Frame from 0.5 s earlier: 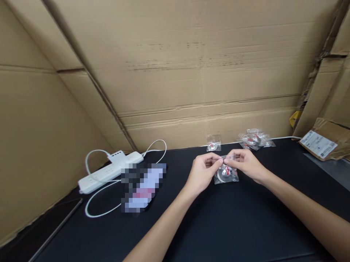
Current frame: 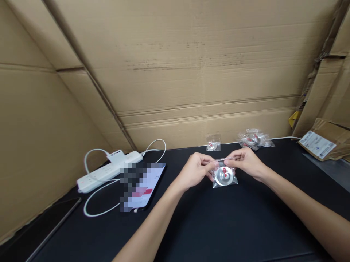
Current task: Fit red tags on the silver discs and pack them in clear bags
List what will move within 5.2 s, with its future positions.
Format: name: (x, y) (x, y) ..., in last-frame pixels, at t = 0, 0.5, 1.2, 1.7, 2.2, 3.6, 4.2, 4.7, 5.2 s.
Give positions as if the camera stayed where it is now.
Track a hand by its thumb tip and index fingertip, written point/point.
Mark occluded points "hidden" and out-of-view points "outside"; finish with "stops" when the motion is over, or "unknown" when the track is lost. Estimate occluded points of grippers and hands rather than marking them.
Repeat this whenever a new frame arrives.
clear bag of tagged silver discs: (225, 174) (222, 172) (221, 163) (253, 136) (248, 136) hidden hidden hidden hidden
small clear plastic bag: (213, 143) (213, 143) (213, 143) (213, 143) (213, 143) (217, 161) (216, 156) (213, 155) (213, 155)
left hand: (222, 164)/(221, 171) (220, 165)/(217, 170) (218, 156)/(217, 158) (220, 156)/(222, 165) (224, 163)/(223, 170) (217, 166)/(211, 168) (215, 158)/(212, 153) (210, 148)/(211, 147) (213, 153)/(210, 149)
right hand: (224, 163)/(224, 164) (226, 161)/(226, 164) (223, 164)/(222, 165) (251, 140)/(256, 137) (253, 137)/(254, 137) (224, 164)/(220, 159) (224, 158)/(225, 159) (219, 162)/(218, 162) (220, 161)/(223, 164)

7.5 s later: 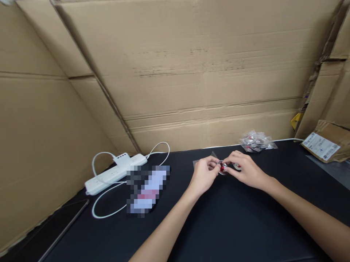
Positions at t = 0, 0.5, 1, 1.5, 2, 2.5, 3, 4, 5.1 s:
silver disc: (221, 169) (223, 171) (226, 174) (228, 174) stops
silver disc: (233, 165) (237, 164) (238, 164) (237, 164) (240, 168) (242, 167) (242, 167) (241, 165) (239, 165)
left hand: (221, 165)/(222, 164) (220, 170)/(223, 168) (223, 170)/(224, 169) (221, 169)/(223, 172) stops
right hand: (228, 167)/(224, 165) (234, 152)/(239, 162) (242, 156)/(239, 160) (239, 163)/(239, 167) (240, 159)/(246, 163) (242, 156)/(238, 160) (237, 167)/(245, 172) (243, 168)/(248, 172) (242, 163)/(242, 169)

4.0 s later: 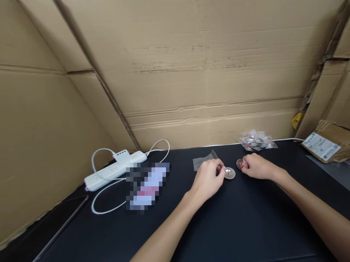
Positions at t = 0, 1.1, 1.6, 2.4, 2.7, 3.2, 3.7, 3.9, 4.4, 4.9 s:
silver disc: (229, 173) (229, 173) (229, 173) (225, 162) (224, 162) (224, 172) (223, 173) (223, 173) (225, 174) (223, 166)
red loop tag: hidden hidden (237, 168) (231, 159) (232, 158) (236, 164) (238, 175) (238, 175) (235, 175) (233, 160)
left hand: (223, 168)/(225, 171) (223, 168)/(225, 170) (230, 175)/(227, 172) (228, 165)/(227, 163) (227, 164)/(226, 163) (220, 169)/(222, 172) (216, 165)/(216, 167) (216, 166)/(217, 168) (224, 173)/(224, 175) (225, 165)/(223, 164)
right hand: (242, 167)/(248, 171) (242, 162)/(242, 168) (233, 165)/(236, 170) (228, 159)/(229, 162) (229, 158)/(230, 164) (229, 165)/(236, 170) (238, 158)/(236, 161) (240, 165)/(237, 168) (237, 172)/(238, 175) (229, 165)/(229, 166)

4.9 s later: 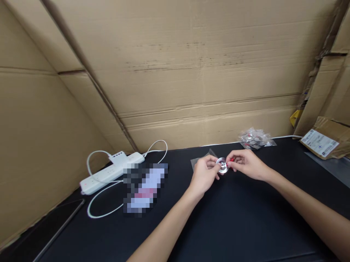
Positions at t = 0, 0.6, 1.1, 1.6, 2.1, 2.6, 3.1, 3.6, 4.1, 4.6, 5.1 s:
silver disc: (221, 165) (224, 164) (224, 163) (223, 163) (221, 163) (223, 162) (223, 164) (221, 171) (221, 174) stops
silver disc: hidden hidden hidden hidden hidden hidden hidden hidden (235, 162) (229, 159) (224, 159)
red loop tag: (231, 159) (229, 160) (229, 161) (230, 163) (223, 163) (218, 162) (222, 164) (220, 173) stops
red loop tag: hidden hidden hidden hidden hidden hidden hidden hidden (231, 156) (228, 157) (233, 145)
left hand: (223, 164)/(221, 164) (228, 163)/(225, 161) (227, 164)/(225, 161) (225, 164)/(221, 162) (222, 165)/(217, 161) (218, 161)/(214, 161) (219, 160)/(218, 162) (219, 169)/(220, 170) (215, 169)/(219, 172) (220, 162)/(221, 165) (222, 162)/(225, 163)
right hand: (228, 164)/(227, 165) (228, 162)/(226, 165) (228, 161)/(225, 165) (225, 163)/(222, 166) (221, 172)/(219, 156) (224, 170)/(220, 156) (225, 173)/(219, 159) (233, 166)/(235, 167) (235, 158)/(235, 160) (230, 158)/(230, 160) (234, 149)/(234, 148)

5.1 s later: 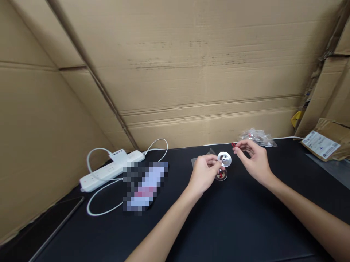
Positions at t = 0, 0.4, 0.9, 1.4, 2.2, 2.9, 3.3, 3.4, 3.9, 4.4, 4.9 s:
red loop tag: (234, 145) (226, 158) (228, 159) (231, 159) (230, 160) (234, 161) (233, 161) (233, 161) (231, 161) (226, 161) (223, 160)
left hand: (223, 162)/(226, 163) (222, 162)/(225, 163) (225, 163)/(227, 164) (226, 164)/(229, 165) (225, 165)/(224, 162) (232, 167)/(227, 165) (230, 164)/(225, 165) (230, 163)/(226, 163) (227, 163)/(224, 164) (226, 162)/(223, 162) (222, 161)/(220, 162)
right hand: (235, 149)/(235, 148) (228, 158)/(224, 157) (228, 160)/(225, 162) (229, 161)/(227, 163) (228, 161)/(225, 163) (231, 163)/(229, 165) (229, 163)/(228, 166) (229, 163)/(228, 165) (224, 163)/(225, 164) (224, 164)/(224, 159) (229, 159)/(225, 161)

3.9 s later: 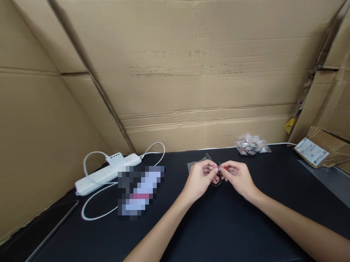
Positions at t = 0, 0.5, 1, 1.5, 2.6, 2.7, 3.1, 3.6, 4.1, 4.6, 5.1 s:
silver disc: (217, 180) (217, 180) (217, 180) (217, 180) (216, 175) (217, 176) (216, 171) (216, 167) (217, 169) (218, 167) (220, 168)
silver disc: (220, 170) (220, 168) (218, 168) (228, 162) (224, 163) (221, 165) (218, 169) (217, 164) (218, 166) (219, 165) (221, 165)
red loop tag: (225, 167) (220, 167) (217, 167) (229, 162) (225, 163) (224, 163) (219, 162) stops
left hand: (221, 169)/(219, 170) (221, 169)/(217, 169) (217, 167)/(215, 168) (212, 169)/(212, 172) (217, 167)/(218, 175) (217, 166)/(219, 176) (213, 164)/(220, 172) (214, 162)/(218, 164) (214, 161)/(216, 163) (216, 162)/(217, 163) (217, 161)/(221, 164)
right hand: (218, 169)/(219, 170) (218, 170)/(219, 165) (223, 166)/(219, 167) (229, 161)/(230, 163) (224, 164)/(223, 161) (224, 166)/(221, 162) (223, 171)/(215, 167) (221, 171)/(215, 165) (221, 170)/(216, 164) (220, 170)/(215, 163) (221, 172)/(219, 161)

